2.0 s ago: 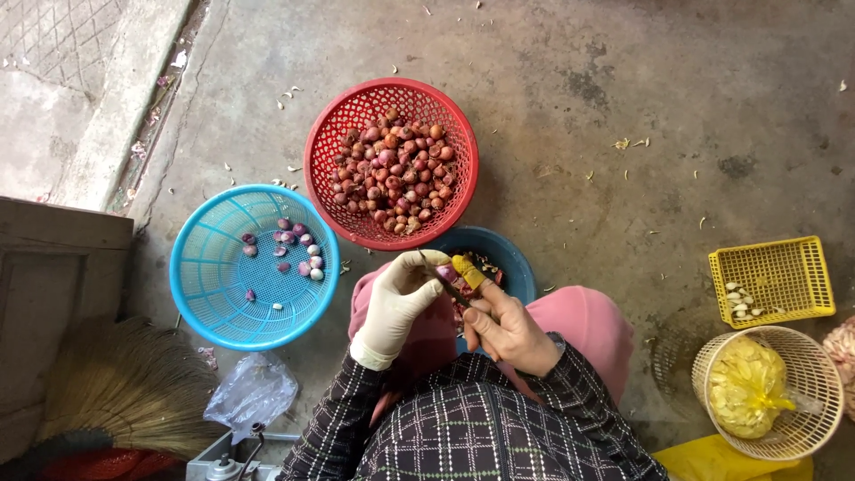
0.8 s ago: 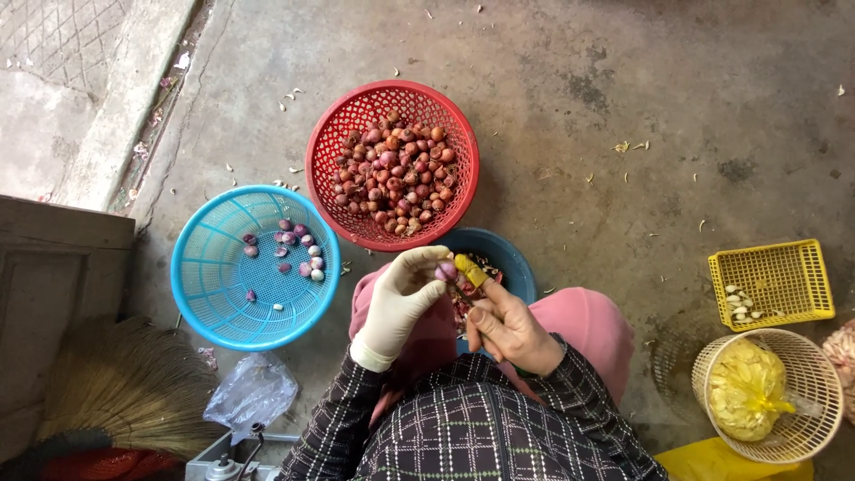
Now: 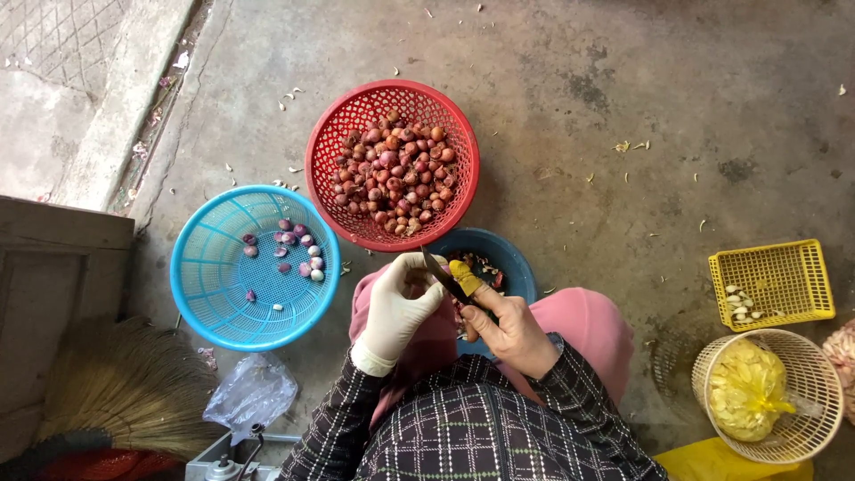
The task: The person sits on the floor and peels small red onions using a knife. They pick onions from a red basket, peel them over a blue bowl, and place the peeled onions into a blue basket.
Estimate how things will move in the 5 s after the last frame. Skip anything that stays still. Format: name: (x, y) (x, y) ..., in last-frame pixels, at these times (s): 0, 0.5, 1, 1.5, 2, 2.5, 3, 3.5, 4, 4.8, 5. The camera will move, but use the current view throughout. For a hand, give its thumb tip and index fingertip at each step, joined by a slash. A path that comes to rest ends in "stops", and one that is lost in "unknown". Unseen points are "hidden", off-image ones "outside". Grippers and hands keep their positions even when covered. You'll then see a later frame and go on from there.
green-handled knife: (469, 299) (497, 305) (464, 297) (476, 282) (478, 282) (464, 294) (473, 288) (499, 295) (466, 292) stops
small red onion: (440, 269) (440, 269) (444, 266) (346, 289) (268, 306) stops
small red onion: hidden hidden hidden hidden (368, 190) (438, 262) (448, 272) (435, 264) (443, 259) (443, 267) (446, 270)
left hand: (451, 288)/(439, 260) (442, 275)/(444, 243) (438, 273)/(434, 257) (349, 222)/(345, 210) (381, 189)/(376, 184) (446, 281)/(433, 248) (458, 292)/(444, 262) (434, 272)/(435, 242) (447, 272)/(442, 242) (443, 276)/(439, 256) (449, 279)/(443, 260)
right hand: (464, 311)/(452, 281) (498, 280)/(485, 249) (469, 306)/(456, 268) (485, 299)/(475, 273) (480, 297)/(475, 266) (466, 303)/(461, 264) (477, 294)/(481, 246) (503, 272)/(495, 241) (468, 301)/(463, 265) stops

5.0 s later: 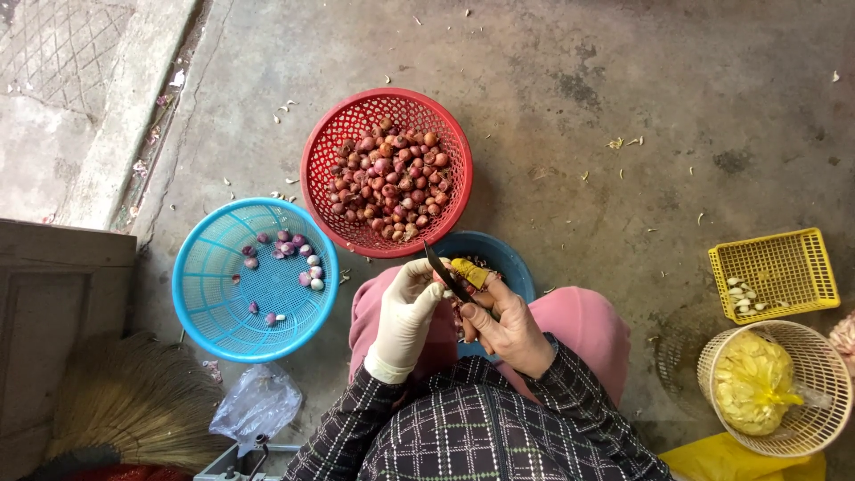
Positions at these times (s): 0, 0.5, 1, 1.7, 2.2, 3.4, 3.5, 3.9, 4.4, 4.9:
green-handled knife: (469, 299) (483, 312) (477, 314) (478, 313) (470, 319) (464, 309) (474, 314) (467, 297) (463, 303) (474, 305)
right hand: (465, 306)/(462, 271) (485, 291)/(472, 263) (480, 301)/(464, 269) (484, 300)/(460, 271) (474, 304)/(455, 268) (469, 311)/(454, 274) (478, 302)/(459, 270) (469, 304)/(454, 274) (464, 311)/(455, 276) (475, 299)/(462, 271)

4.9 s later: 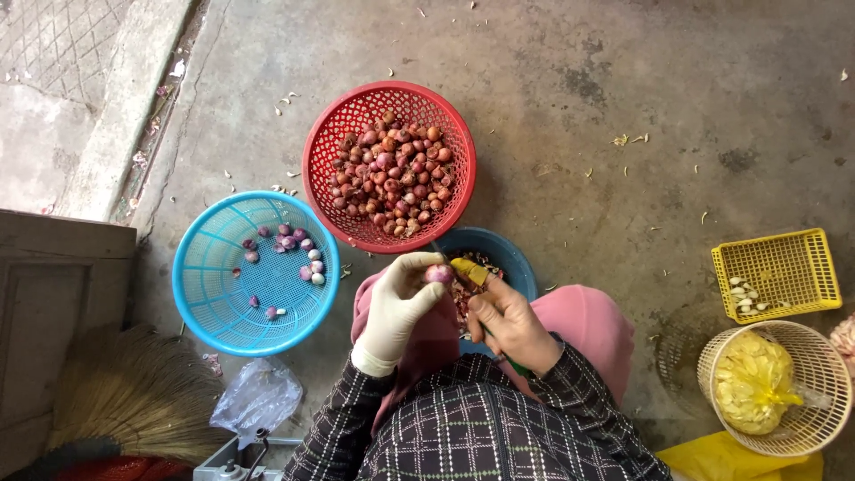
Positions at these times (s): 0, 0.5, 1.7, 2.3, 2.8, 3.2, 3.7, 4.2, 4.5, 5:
green-handled knife: (476, 305) (473, 295) (478, 297) (467, 303) (485, 314) (473, 315) (480, 314) (503, 287) (483, 298) (482, 337)
left hand: (451, 289)/(439, 259) (443, 279)/(441, 255) (447, 279)/(445, 256) (450, 287)/(436, 263) (444, 287)/(440, 260) (446, 285)/(432, 261) (446, 297)/(438, 269) (435, 287)/(433, 245) (429, 280)/(428, 250) (448, 286)/(451, 273)
right hand: (477, 299)/(464, 270) (474, 299)/(458, 284) (483, 299)/(463, 279) (461, 311)/(452, 271) (484, 297)/(470, 262) (476, 305)/(460, 266) (484, 304)/(464, 271) (509, 286)/(491, 255) (487, 309)/(472, 279) (482, 319)/(460, 285)

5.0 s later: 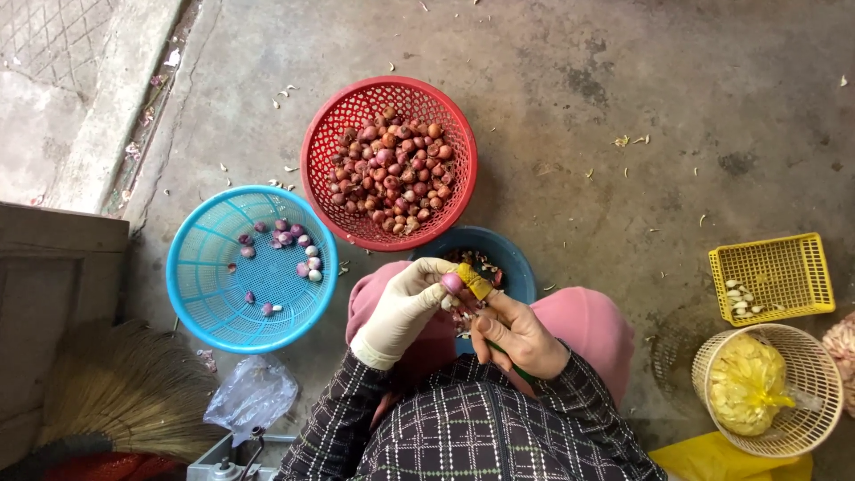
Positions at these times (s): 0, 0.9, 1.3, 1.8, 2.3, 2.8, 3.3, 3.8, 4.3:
green-handled knife: (482, 334) (503, 298) (489, 296) (477, 282) (456, 294) (465, 292) (471, 282) (488, 291) (492, 300)
small red onion: (452, 282) (334, 274) (290, 271) stops
small red onion: hidden hidden hidden (376, 199) (429, 265) (440, 264) (445, 264) (444, 265) (436, 259)
left hand: (450, 282)/(453, 269) (370, 265)/(374, 239) (351, 190)/(351, 187) (373, 215)/(377, 185) (429, 277)/(429, 249) (446, 280)/(439, 249) (440, 271)/(435, 237) (441, 272)/(446, 243) (439, 272)/(434, 240)
right hand: (482, 316)/(462, 281) (508, 294)/(488, 261) (503, 321)/(483, 293) (479, 297)/(468, 261) (459, 303)/(449, 270) (465, 300)/(458, 262) (473, 290)/(464, 261) (491, 280)/(481, 251) (492, 285)/(473, 314)

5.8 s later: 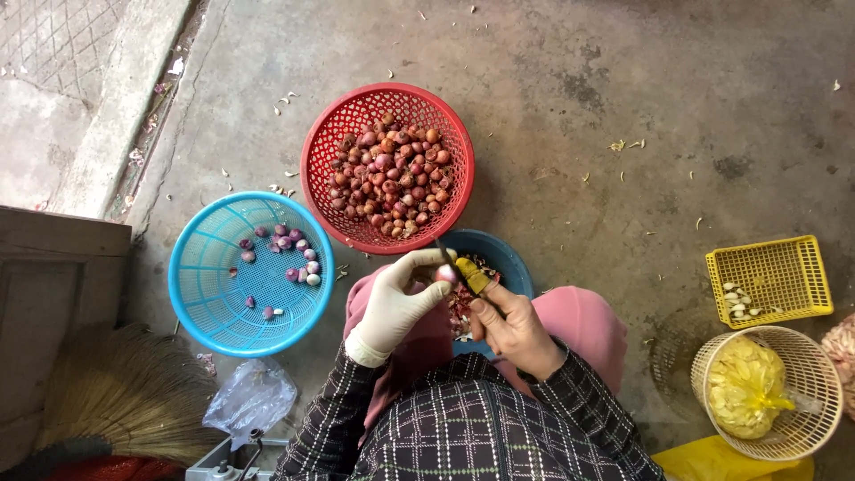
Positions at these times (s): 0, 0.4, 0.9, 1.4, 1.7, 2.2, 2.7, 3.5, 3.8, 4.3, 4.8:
green-handled knife: (473, 293) (471, 307) (474, 316) (468, 299) (483, 308) (472, 312) (468, 304) (484, 293) (491, 297) (498, 293) (482, 292)
small red onion: (446, 274) (450, 270) (449, 276) (445, 275) (448, 274) (445, 272) (448, 275) (452, 272) (447, 272) (446, 268) (432, 253)
left hand: (460, 290)/(451, 258) (455, 279)/(453, 252) (455, 290)/(449, 262) (460, 293)/(444, 266) (459, 289)/(447, 262) (461, 286)/(451, 251) (465, 296)/(442, 236) (447, 278)/(450, 256) (442, 273)/(446, 255) (449, 277)/(444, 250) (422, 253)/(425, 236)
right hand: (477, 304)/(462, 279) (476, 303)/(465, 265) (475, 307)/(458, 275) (472, 307)/(457, 281) (485, 296)/(462, 278) (475, 303)/(465, 265) (474, 308)/(459, 277) (493, 295)/(473, 266) (498, 300)/(479, 271) (502, 296)/(486, 264) (489, 306)/(474, 271)

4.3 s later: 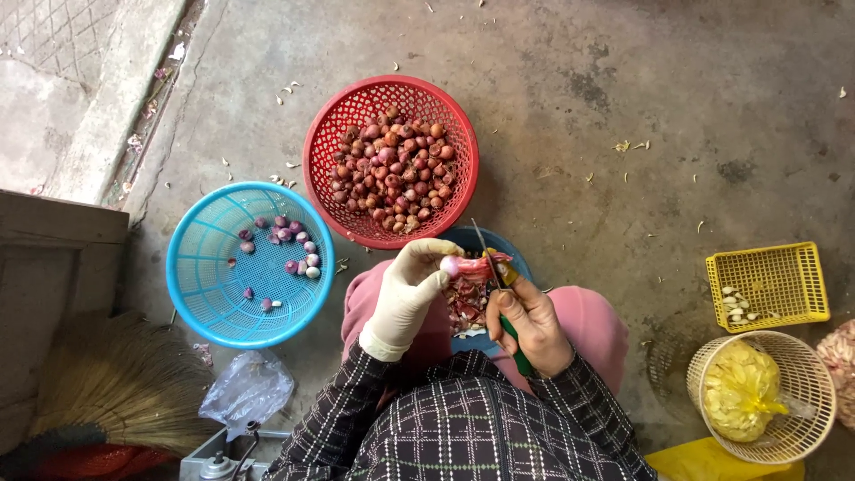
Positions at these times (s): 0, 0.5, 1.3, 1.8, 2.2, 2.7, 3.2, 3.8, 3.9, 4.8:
green-handled knife: (502, 291) (486, 291) (477, 293) (476, 300) (478, 294) (477, 296) (476, 298) (487, 306) (476, 301) (488, 320)
small red onion: (450, 266) (437, 250) (451, 269) (454, 267) (451, 272) (448, 272) (448, 270) (450, 269) (452, 265) (459, 271)
left hand: (454, 274)/(449, 248) (427, 250)/(430, 233) (461, 274)/(450, 265) (460, 284)/(446, 263) (462, 285)/(449, 265) (463, 286)/(447, 266) (459, 282)/(445, 261) (457, 282)/(453, 253) (461, 282)/(452, 254) (468, 287)/(435, 220)
right hand: (506, 295)/(491, 262) (493, 304)/(479, 269) (476, 305)/(465, 273) (478, 312)/(469, 272) (483, 303)/(470, 273) (480, 305)/(465, 278) (474, 308)/(462, 277) (494, 298)/(484, 258) (478, 309)/(474, 268) (493, 303)/(473, 263)

